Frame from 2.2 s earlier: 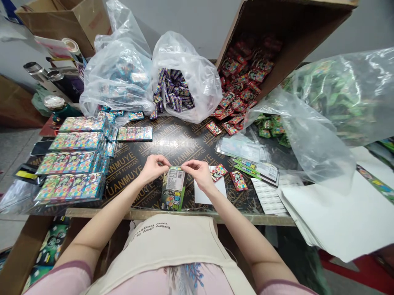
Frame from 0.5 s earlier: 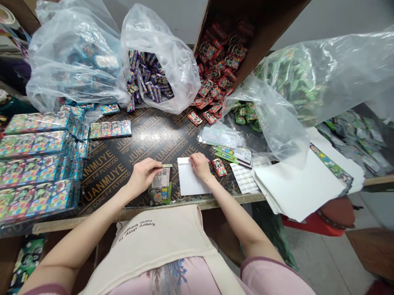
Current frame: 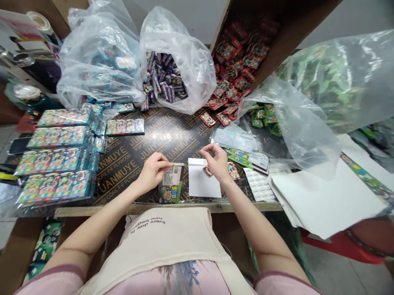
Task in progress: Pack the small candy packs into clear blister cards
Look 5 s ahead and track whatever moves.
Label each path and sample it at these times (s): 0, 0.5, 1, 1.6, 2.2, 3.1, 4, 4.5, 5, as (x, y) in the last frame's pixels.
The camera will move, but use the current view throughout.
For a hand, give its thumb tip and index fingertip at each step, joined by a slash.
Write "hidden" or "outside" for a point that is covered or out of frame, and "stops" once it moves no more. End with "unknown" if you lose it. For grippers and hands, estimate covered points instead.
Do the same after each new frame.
green printed blister card: (171, 184) (168, 184) (169, 182) (149, 176) (165, 180) (163, 184) (160, 184) (146, 140) (125, 124)
left hand: (168, 165)/(174, 166) (170, 166)/(169, 168) (168, 165)/(173, 162) (157, 190)/(164, 181) (166, 164)/(168, 158) (161, 166)/(163, 168) (164, 166)/(159, 168) (144, 148)/(145, 141) (140, 136)/(137, 126)
right hand: (201, 150)/(203, 152) (170, 162)/(165, 146) (178, 155)/(176, 147) (206, 160)/(205, 163) (189, 154)/(194, 144) (171, 149)/(178, 152) (163, 164)/(160, 152) (181, 142)/(181, 141) (213, 150)/(215, 141)

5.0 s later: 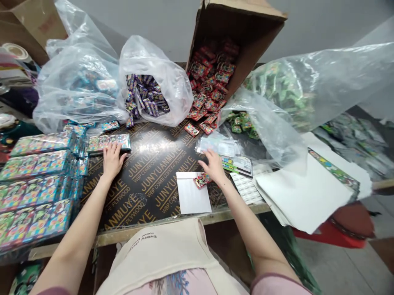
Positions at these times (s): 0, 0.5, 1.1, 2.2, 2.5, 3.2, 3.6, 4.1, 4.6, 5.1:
green printed blister card: hidden hidden (149, 183) (150, 185) (153, 173) (154, 172) (156, 193) (153, 200) (151, 201) (149, 193)
left hand: (127, 154)/(122, 144) (146, 166)/(143, 156) (147, 172)/(162, 173) (147, 174)/(150, 181) (147, 178)/(148, 175) (150, 179)/(150, 174) (146, 173)/(148, 168) (145, 179)/(143, 177) (144, 181)/(145, 181) (135, 172)/(135, 172)
right hand: (199, 160)/(200, 151) (211, 147)/(209, 147) (151, 169)/(162, 150) (153, 169)/(153, 166) (153, 181)/(153, 175) (156, 177)/(157, 162) (166, 164)/(158, 167) (156, 176)/(155, 174) (152, 178)/(154, 178) (149, 167)/(145, 165)

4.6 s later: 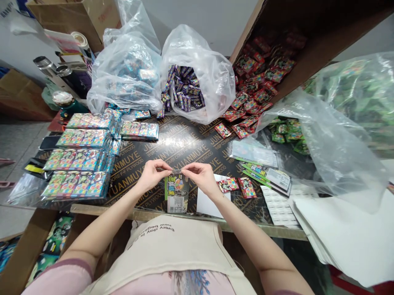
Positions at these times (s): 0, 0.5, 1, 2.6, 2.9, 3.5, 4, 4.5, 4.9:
green printed blister card: (177, 192) (176, 184) (163, 174) (150, 171) (147, 170) (153, 167) (155, 163) (156, 172) (150, 173)
left hand: (173, 172)/(173, 172) (165, 162)/(165, 161) (149, 172)/(149, 165) (170, 177)/(165, 145) (164, 179)/(172, 155) (168, 175)/(166, 143) (168, 173)/(166, 141) (169, 179)/(176, 155) (162, 178)/(168, 156)
right hand: (181, 171)/(182, 171) (178, 160)/(175, 156) (145, 117)/(138, 110) (179, 160)/(175, 146) (179, 164)/(177, 144) (182, 173)/(180, 153) (179, 171)/(183, 147) (180, 103)/(193, 88) (185, 127)/(188, 112)

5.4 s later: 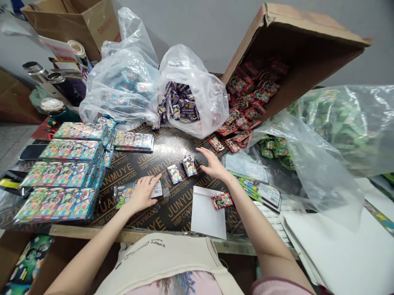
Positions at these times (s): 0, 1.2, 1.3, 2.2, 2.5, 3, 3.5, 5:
green printed blister card: (140, 192) (137, 194) (137, 195) (156, 197) (157, 195) (149, 197) (152, 194) (160, 205)
purple candy pack: (175, 174) (170, 189) (173, 188) (181, 195) hidden hidden hidden hidden
red candy pack: hidden hidden hidden hidden hidden (238, 145) (224, 149) (195, 214)
left hand: (154, 197)/(161, 174) (174, 190)/(171, 185) (168, 187)/(166, 179) (171, 206)/(169, 173) (172, 203)/(174, 176) (165, 201)/(172, 189) (177, 198)/(177, 177) (168, 219)/(154, 181)
right hand: (199, 165)/(195, 149) (173, 202)/(175, 173) (176, 200)/(176, 175) (184, 202)/(190, 182) (216, 184)/(218, 173) (249, 149)/(245, 145) (226, 158)/(229, 150) (193, 222)/(194, 203)

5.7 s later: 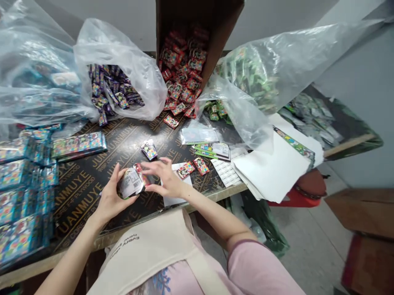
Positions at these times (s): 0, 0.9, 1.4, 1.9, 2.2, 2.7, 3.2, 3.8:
green printed blister card: (126, 186) (112, 189) (102, 194) (110, 192) (112, 191) (126, 181) (134, 198) (133, 198)
green candy pack: hidden (190, 126) (134, 176) (142, 168) (139, 174) (122, 162) hidden hidden
left hand: (136, 191)/(117, 163) (135, 177)/(128, 164) (134, 174)/(132, 181) (131, 192)/(122, 167) (128, 196)/(117, 166) (120, 175)/(120, 170) (122, 176)/(125, 173) (126, 178)/(124, 175)
right hand: (142, 193)/(138, 167) (191, 131)/(197, 125) (141, 189)/(136, 158) (143, 181)/(144, 153) (140, 187)/(134, 165) (135, 159)/(143, 144) (138, 168)/(141, 158) (135, 172)/(137, 170)

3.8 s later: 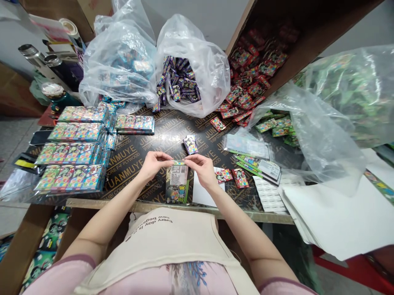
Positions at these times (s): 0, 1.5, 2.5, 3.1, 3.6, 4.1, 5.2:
green printed blister card: (177, 182) (183, 183) (180, 185) (162, 178) (153, 171) (171, 180) (172, 184)
left hand: (176, 162)/(173, 159) (178, 178)/(181, 177) (182, 169)/(177, 169) (158, 166)/(156, 161) (171, 184)/(174, 179) (173, 166)/(171, 158) (172, 165)/(171, 164)
right hand: (185, 160)/(186, 159) (220, 168)/(218, 170) (179, 164)/(177, 153) (221, 164)/(221, 165) (222, 170)/(220, 172) (223, 171)/(219, 172) (179, 162)/(184, 155)

